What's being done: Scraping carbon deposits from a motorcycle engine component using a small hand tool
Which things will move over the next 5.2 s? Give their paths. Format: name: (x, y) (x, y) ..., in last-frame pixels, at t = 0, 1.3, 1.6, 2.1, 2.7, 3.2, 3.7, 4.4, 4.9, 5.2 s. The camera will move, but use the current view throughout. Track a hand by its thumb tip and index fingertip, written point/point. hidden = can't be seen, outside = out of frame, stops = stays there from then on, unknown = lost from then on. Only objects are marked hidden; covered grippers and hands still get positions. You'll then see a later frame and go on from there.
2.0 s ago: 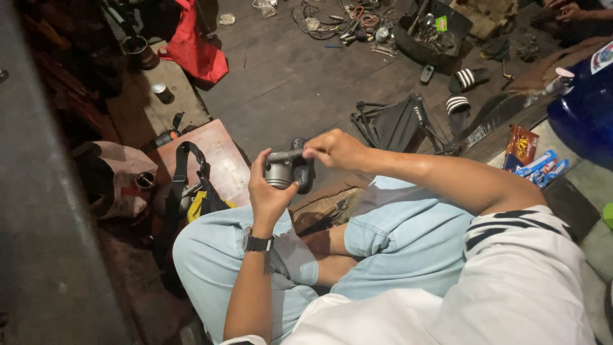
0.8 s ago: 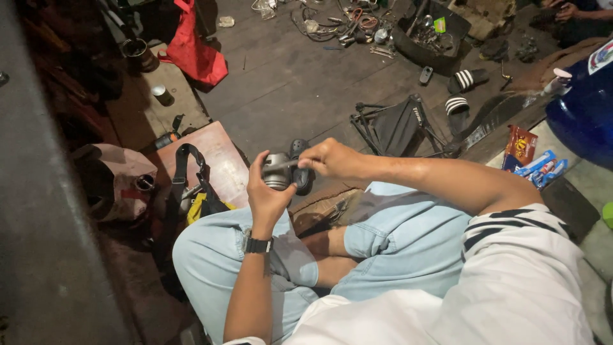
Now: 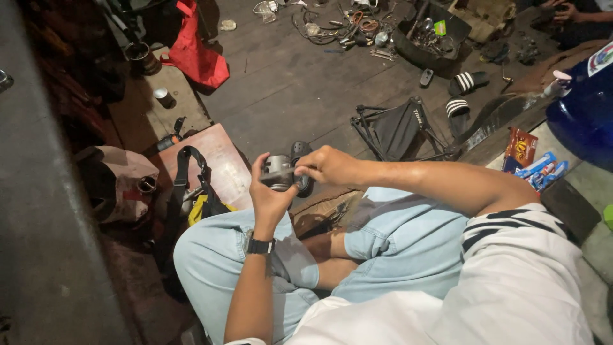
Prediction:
flat gray scraping tool: (280, 173) (279, 155) (280, 155) (280, 175) (285, 155) (281, 173) (282, 155) (281, 155) (281, 175) (283, 169)
right hand: (298, 171)/(297, 172) (294, 151)/(298, 151) (297, 152)/(295, 151) (299, 173)/(294, 171) (306, 158)/(303, 161) (301, 173)/(297, 174) (301, 156)/(297, 159) (301, 157)/(298, 159) (301, 170)/(298, 173) (304, 167)/(299, 168)

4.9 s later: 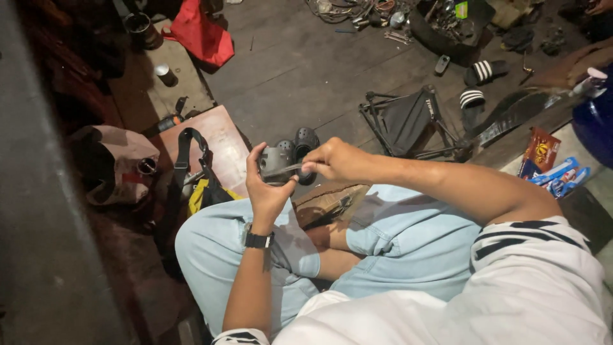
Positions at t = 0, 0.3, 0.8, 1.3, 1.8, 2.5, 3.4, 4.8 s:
gray metal piston: (275, 165) (276, 165) (277, 167) (279, 166) (282, 167) (296, 173) (302, 167) (289, 167)
flat gray scraping tool: (284, 171) (287, 164) (287, 158) (289, 150) (293, 166) (314, 161) (322, 151) (301, 158)
left hand: (295, 178)/(263, 141) (296, 178)/(265, 141) (296, 178)/(265, 141) (297, 179)/(268, 142) (302, 181)/(272, 143) (324, 190)/(286, 146) (324, 182)/(295, 141) (314, 183)/(279, 141)
right hand: (306, 166)/(303, 169) (310, 163)/(304, 164) (309, 158)/(305, 159) (311, 148)/(307, 150) (315, 164)/(311, 164) (335, 160)/(333, 161) (349, 151)/(344, 153) (326, 162)/(321, 164)

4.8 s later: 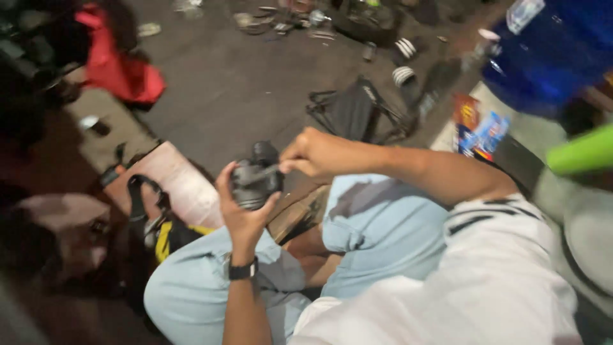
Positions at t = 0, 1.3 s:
flat gray scraping tool: (261, 174) (251, 196)
left hand: (282, 194)/(233, 163) (268, 196)/(219, 168)
right hand: (286, 171)/(283, 173) (276, 188)/(268, 186)

